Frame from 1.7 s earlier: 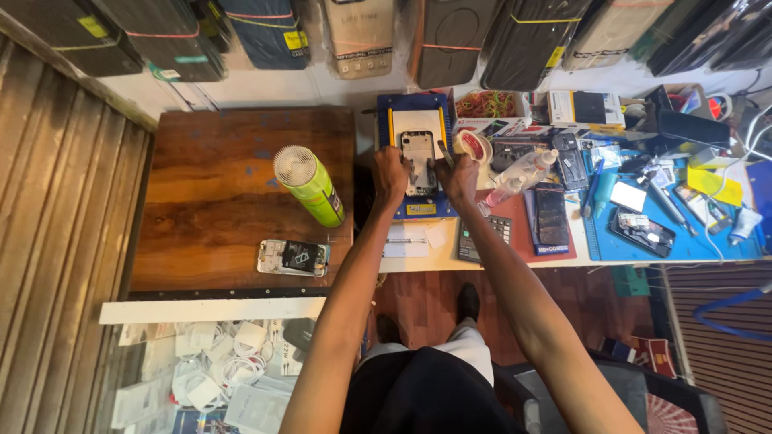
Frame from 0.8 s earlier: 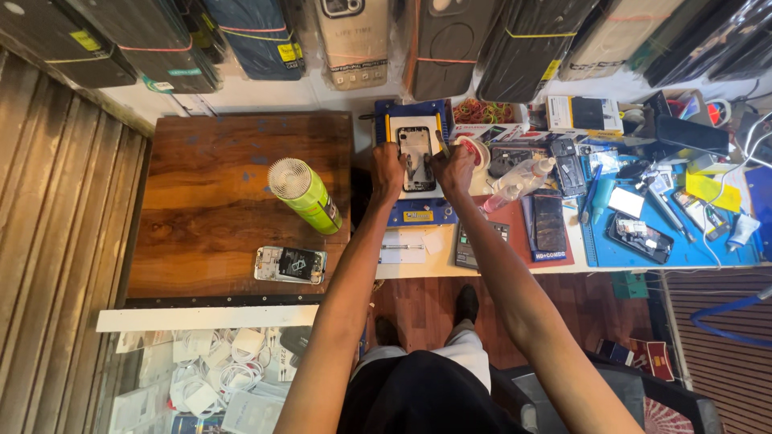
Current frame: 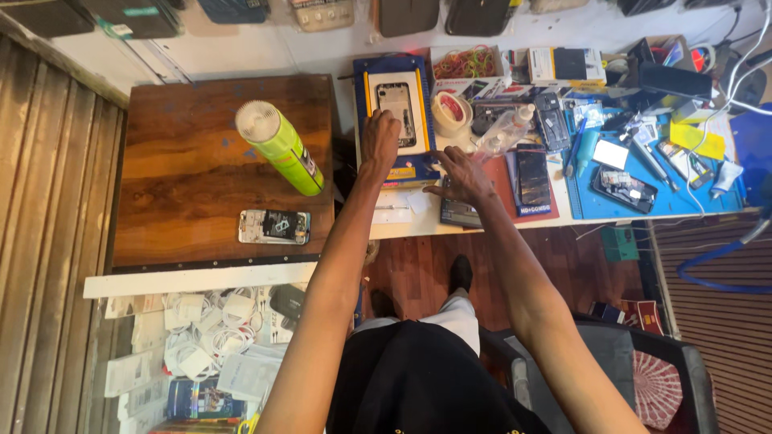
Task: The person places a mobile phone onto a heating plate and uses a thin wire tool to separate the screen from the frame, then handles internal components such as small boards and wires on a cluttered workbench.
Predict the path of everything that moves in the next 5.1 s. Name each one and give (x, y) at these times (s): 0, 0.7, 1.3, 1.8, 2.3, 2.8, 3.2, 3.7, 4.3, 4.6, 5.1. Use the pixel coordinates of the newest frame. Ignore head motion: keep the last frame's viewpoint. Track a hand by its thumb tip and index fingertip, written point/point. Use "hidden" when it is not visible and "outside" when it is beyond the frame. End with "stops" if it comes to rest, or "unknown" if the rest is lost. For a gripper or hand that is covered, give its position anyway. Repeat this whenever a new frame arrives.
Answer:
thin flat metal pry tool: hidden hidden (429, 132) (431, 109) (427, 114) (427, 111) (422, 113) (416, 116) (417, 112) stops
left hand: (391, 128)/(393, 131) (396, 132)/(396, 134) (391, 129)/(389, 115) (393, 122)/(385, 117) (392, 125)/(389, 123) (388, 120)/(391, 121) (391, 118)/(390, 118) (388, 119)/(389, 117) (392, 112)/(395, 110) (390, 110)/(394, 105) (392, 110)/(395, 98)
right hand: (426, 191)/(431, 153) (427, 188)/(432, 149) (428, 139)/(432, 129) (422, 124)/(437, 121) (420, 127)/(434, 125) (422, 124)/(438, 113) (420, 128)/(435, 118) (418, 125)/(432, 119) stops

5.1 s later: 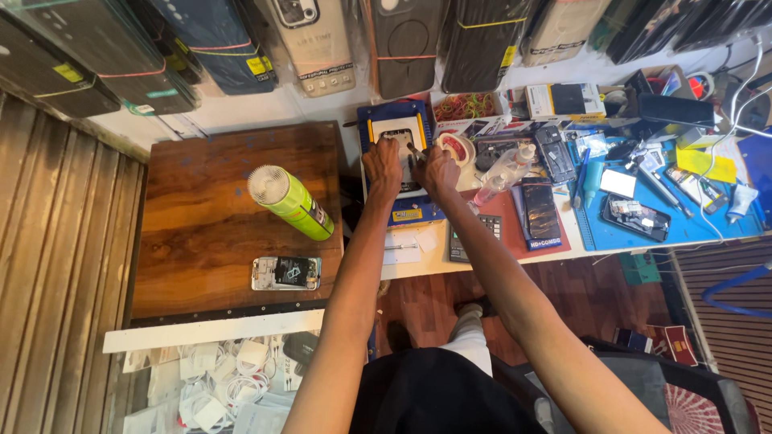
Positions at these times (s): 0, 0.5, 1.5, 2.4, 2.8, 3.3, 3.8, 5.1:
left hand: (393, 156)/(396, 144) (393, 149)/(394, 148) (388, 158)/(388, 165) (385, 170)/(383, 169) (386, 177)/(385, 169) (386, 170)/(384, 170) (388, 161)/(387, 160) (384, 158)/(384, 154)
right hand: (420, 163)/(432, 154) (420, 165)/(430, 155) (421, 167)/(431, 157) (417, 171)/(429, 159) (414, 171)/(425, 160) (413, 173)/(426, 160) (412, 167)/(418, 166) (409, 155)/(416, 150)

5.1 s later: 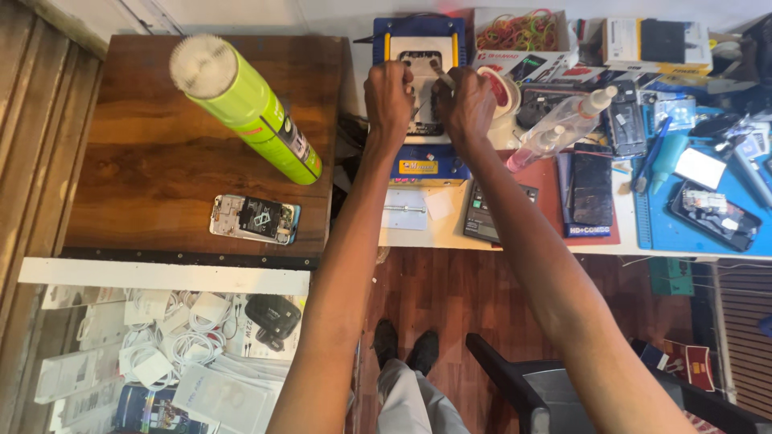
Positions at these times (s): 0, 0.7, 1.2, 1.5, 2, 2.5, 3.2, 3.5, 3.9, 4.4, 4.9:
left hand: (404, 82)/(405, 75) (396, 60)/(401, 74) (394, 62)/(395, 51) (400, 64)/(399, 59) (398, 70)/(397, 60) (420, 89)/(410, 76) (382, 74)/(386, 107) (370, 79)/(379, 111) (373, 79)/(382, 109) (382, 79)/(388, 105) (390, 87)/(391, 107)
right hand: (439, 84)/(451, 77) (444, 83)/(461, 68) (432, 85)/(450, 67) (434, 85)/(451, 70) (437, 82)/(454, 72) (439, 83)/(454, 86) (503, 79)/(483, 114) (507, 86)/(485, 117) (502, 83)/(474, 114) (494, 82)/(471, 114) (486, 89)/(468, 116)

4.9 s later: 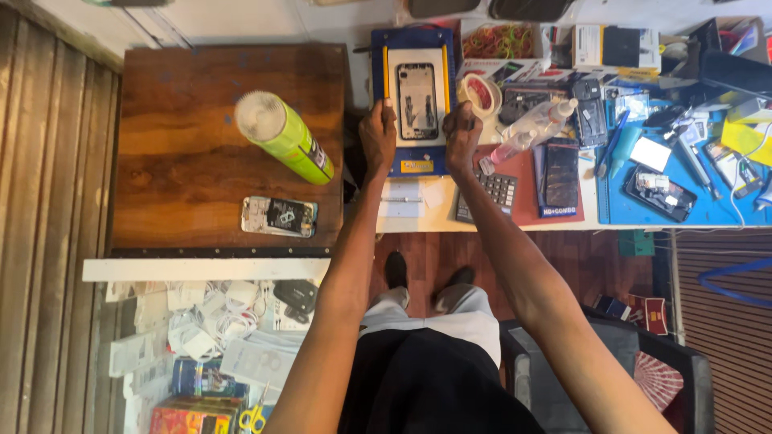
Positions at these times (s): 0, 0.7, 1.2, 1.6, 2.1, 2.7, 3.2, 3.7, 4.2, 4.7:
thin flat metal pry tool: hidden (431, 181) (427, 186) (431, 184) (425, 184) (414, 175) (435, 182) stops
left hand: (388, 100)/(388, 115) (376, 146)/(373, 143) (370, 132)/(372, 139) stops
right hand: (470, 104)/(455, 124) (419, 179)/(435, 172) (418, 182)/(434, 178) (417, 182)/(436, 177) (411, 181)/(430, 174) (397, 179)/(427, 167) (421, 179)/(433, 174) stops

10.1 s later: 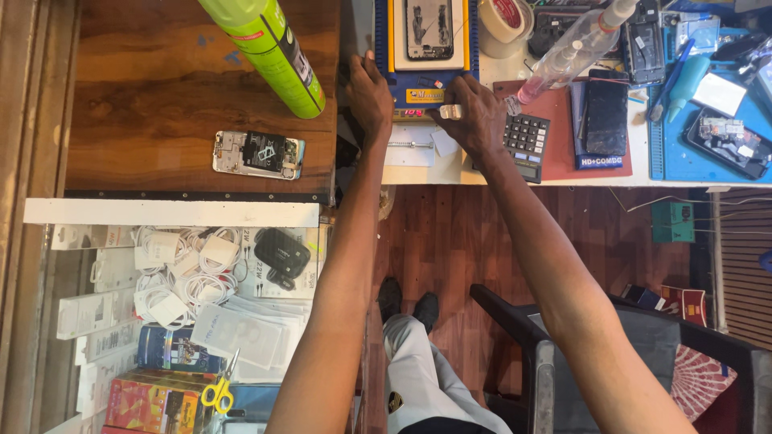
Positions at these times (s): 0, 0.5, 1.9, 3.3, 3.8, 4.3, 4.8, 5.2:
thin flat metal pry tool: (451, 112) (450, 113) (451, 113) (425, 123) (472, 97) (466, 119) (468, 119) (475, 106)
right hand: (427, 113)/(452, 102) (429, 114)/(452, 101) (428, 115)/(453, 103) (409, 120)/(430, 109) (467, 86)/(479, 86) (440, 131)/(467, 98) (454, 123)/(464, 95) (461, 89)/(472, 89)

